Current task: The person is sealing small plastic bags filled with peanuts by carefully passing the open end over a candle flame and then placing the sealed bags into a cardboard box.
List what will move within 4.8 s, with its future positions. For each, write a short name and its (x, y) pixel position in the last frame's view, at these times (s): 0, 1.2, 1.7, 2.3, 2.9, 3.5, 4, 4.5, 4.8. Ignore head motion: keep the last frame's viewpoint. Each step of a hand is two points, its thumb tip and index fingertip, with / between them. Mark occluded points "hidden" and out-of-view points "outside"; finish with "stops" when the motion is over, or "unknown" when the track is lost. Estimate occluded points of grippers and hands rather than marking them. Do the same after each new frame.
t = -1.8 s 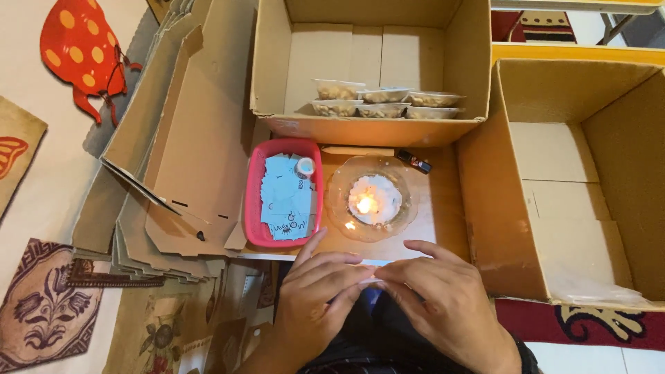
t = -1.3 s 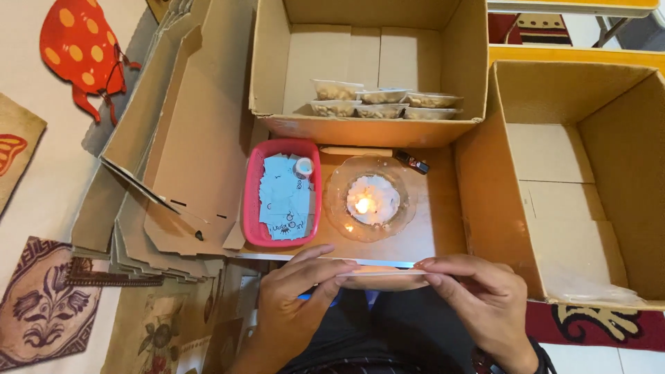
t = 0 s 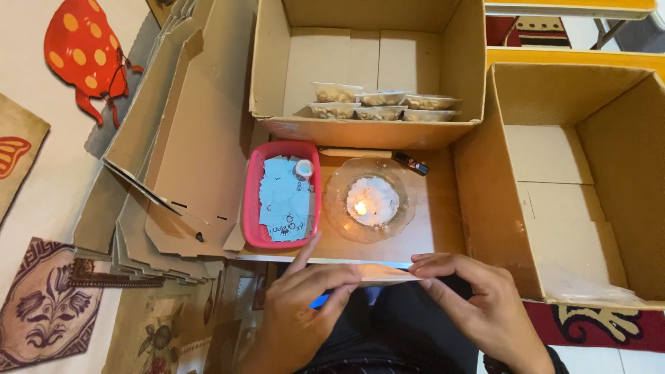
clear bag of peanuts with blue label: (382, 275) (377, 290) (385, 283) (388, 282) (385, 272) (368, 283) (384, 281) (388, 289) (389, 286)
left hand: (352, 282)/(357, 278) (344, 286)/(349, 276) (338, 275)/(355, 271) (333, 282)/(354, 281) (358, 275)/(358, 276) (360, 285)/(366, 281) (341, 279)/(352, 270) (337, 282)/(356, 285) (332, 285)/(358, 281)
right hand: (422, 282)/(417, 280) (416, 291)/(413, 280) (430, 275)/(428, 267) (432, 289)/(427, 276) (420, 283)/(417, 274) (381, 293)/(383, 281) (424, 278)/(425, 270) (440, 284)/(431, 280) (439, 279)/(427, 276)

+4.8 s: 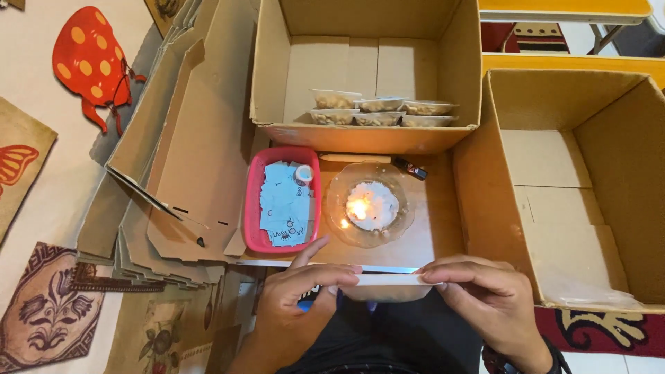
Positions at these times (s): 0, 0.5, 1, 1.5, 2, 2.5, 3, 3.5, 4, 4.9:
left hand: (329, 288)/(355, 284) (347, 274)/(350, 261) (372, 287)/(374, 289) (350, 288)/(357, 275) (350, 283)/(353, 270) (340, 278)/(347, 270) (339, 286)/(355, 289) (348, 283)/(348, 262) (355, 282)/(357, 282) (348, 280)/(358, 272)
right hand: (436, 282)/(424, 279) (421, 282)/(417, 266) (385, 303)/(383, 286) (413, 289)/(409, 276) (421, 282)/(422, 275) (431, 277)/(429, 270) (439, 285)/(434, 288) (422, 287)/(422, 269) (403, 299)/(397, 278) (419, 277)/(419, 271)

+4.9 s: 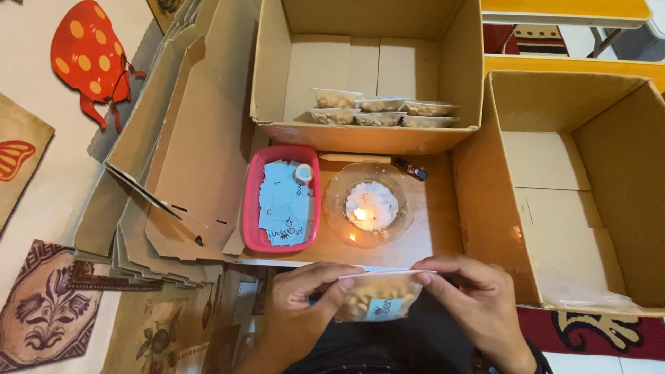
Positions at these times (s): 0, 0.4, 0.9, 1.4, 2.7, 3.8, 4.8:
clear bag of peanuts with blue label: (378, 296) (382, 300) (387, 300) (390, 292) (385, 274) (395, 260) (389, 226)
left hand: (348, 279)/(358, 272) (342, 271)/(351, 263) (341, 282)/(357, 277) (348, 279)/(359, 282) (351, 276)/(351, 269) (362, 256)/(361, 259) (358, 230)/(350, 235)
right hand: (420, 277)/(419, 271) (429, 278)/(429, 272) (438, 283)/(430, 282) (440, 281)/(432, 282) (418, 278)/(417, 271) (410, 232)/(408, 237) (386, 189)/(387, 198)

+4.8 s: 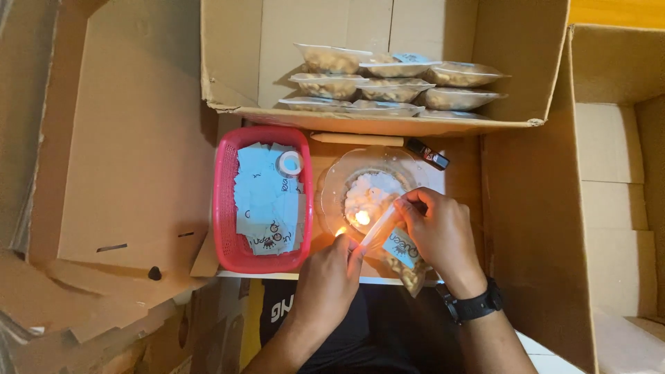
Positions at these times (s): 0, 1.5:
clear bag of peanuts with blue label: (402, 249) (389, 267)
left hand: (362, 251)/(352, 257) (354, 278)/(344, 285)
right hand: (400, 201)/(400, 210) (395, 230)/(394, 235)

